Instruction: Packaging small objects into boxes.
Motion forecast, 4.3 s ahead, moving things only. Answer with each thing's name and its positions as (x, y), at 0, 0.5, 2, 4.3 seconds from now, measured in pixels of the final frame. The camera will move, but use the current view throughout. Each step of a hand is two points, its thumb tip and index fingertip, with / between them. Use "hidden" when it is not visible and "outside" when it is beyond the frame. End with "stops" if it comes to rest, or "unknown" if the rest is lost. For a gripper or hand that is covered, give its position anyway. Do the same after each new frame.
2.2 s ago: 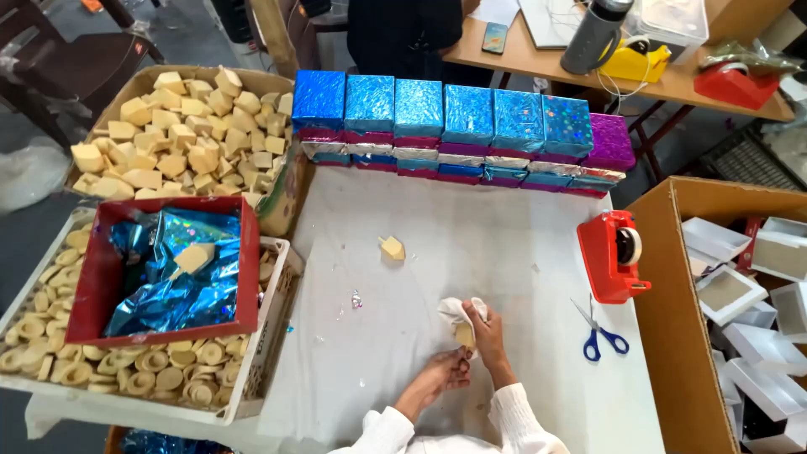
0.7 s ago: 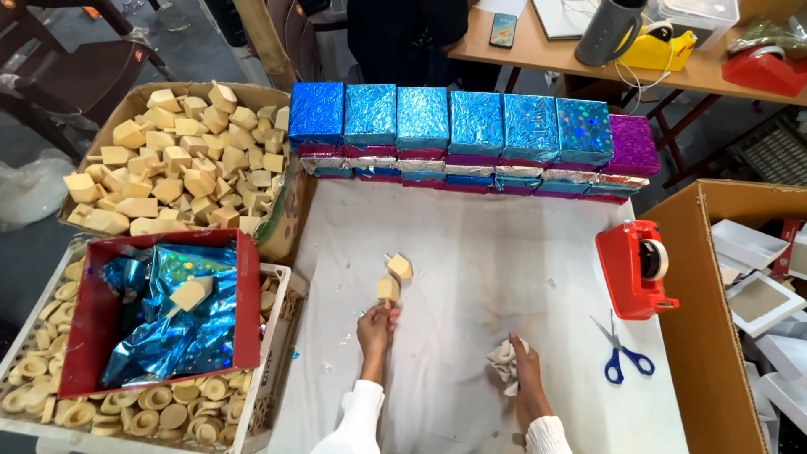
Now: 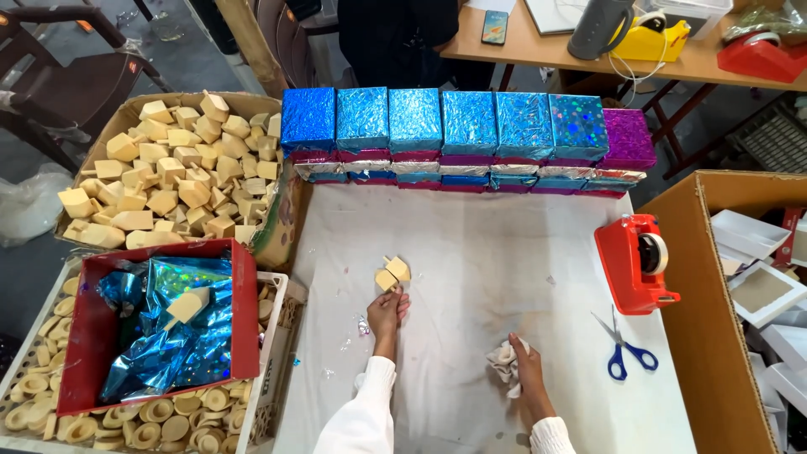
left hand: (399, 288)/(401, 293) (444, 413)/(439, 400) (249, 387)/(233, 374) unknown

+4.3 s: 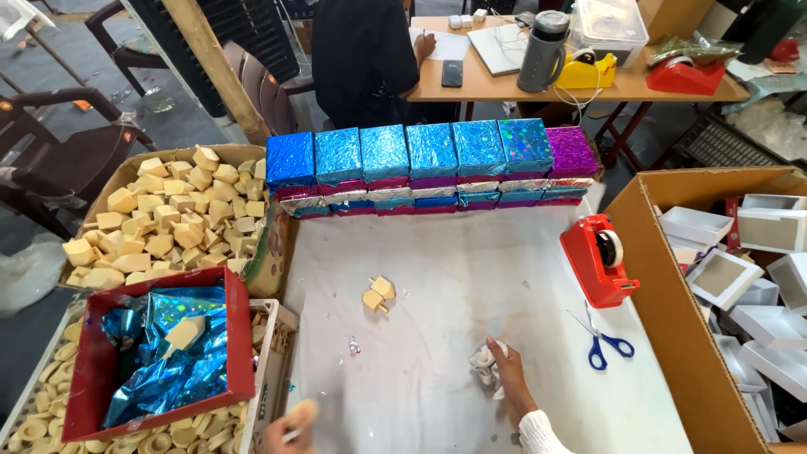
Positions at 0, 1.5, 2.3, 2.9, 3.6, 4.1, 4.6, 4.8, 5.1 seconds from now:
white wiping cloth: (487, 364) (484, 356) (456, 351) (457, 347) (460, 353) stops
right hand: (490, 339)/(483, 349) (498, 340)/(487, 339) (458, 351)/(460, 345) (463, 345)/(460, 337) (463, 352)/(460, 345) (461, 347)/(459, 339) (465, 354)/(461, 345) stops

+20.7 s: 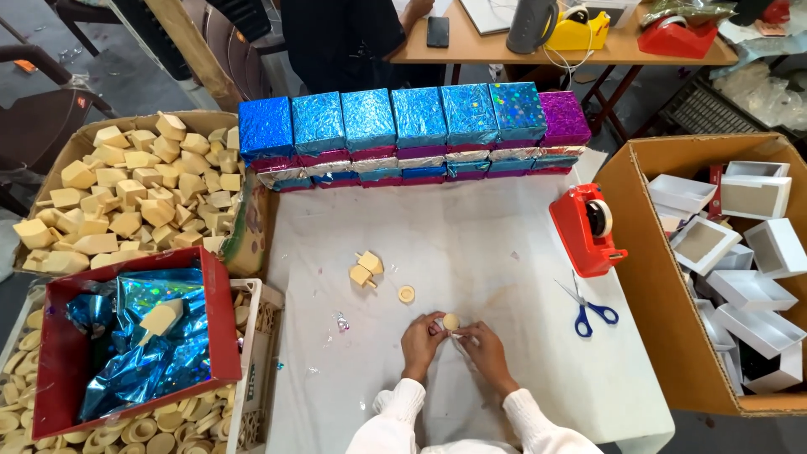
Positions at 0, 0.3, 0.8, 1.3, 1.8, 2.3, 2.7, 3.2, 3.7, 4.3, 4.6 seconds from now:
white wiping cloth: (454, 335) (466, 348) (467, 347) (467, 345) (465, 327) (444, 319) (444, 321) (446, 321) (449, 322) (448, 311) (447, 325)
round wooden disc: (450, 322) (454, 320) (445, 290) stops
round wooden disc: (406, 294) (406, 294) (400, 288) (446, 313) (450, 318) (440, 320) (447, 319) (448, 318) (451, 318) (450, 321) (453, 314)
left hand: (450, 334)/(444, 315) (452, 329)/(446, 311) (407, 300)/(404, 286) (443, 312)/(439, 303) (452, 328)/(446, 309) stops
right hand: (459, 338)/(455, 329) (463, 338)/(461, 330) (462, 337)/(461, 330) (463, 336)/(461, 329) (464, 318)/(463, 310) (451, 316)/(446, 308) (454, 318)/(452, 312) (456, 318)/(453, 312) (458, 319)/(456, 313) (453, 310)/(451, 305) (451, 327)/(449, 321)

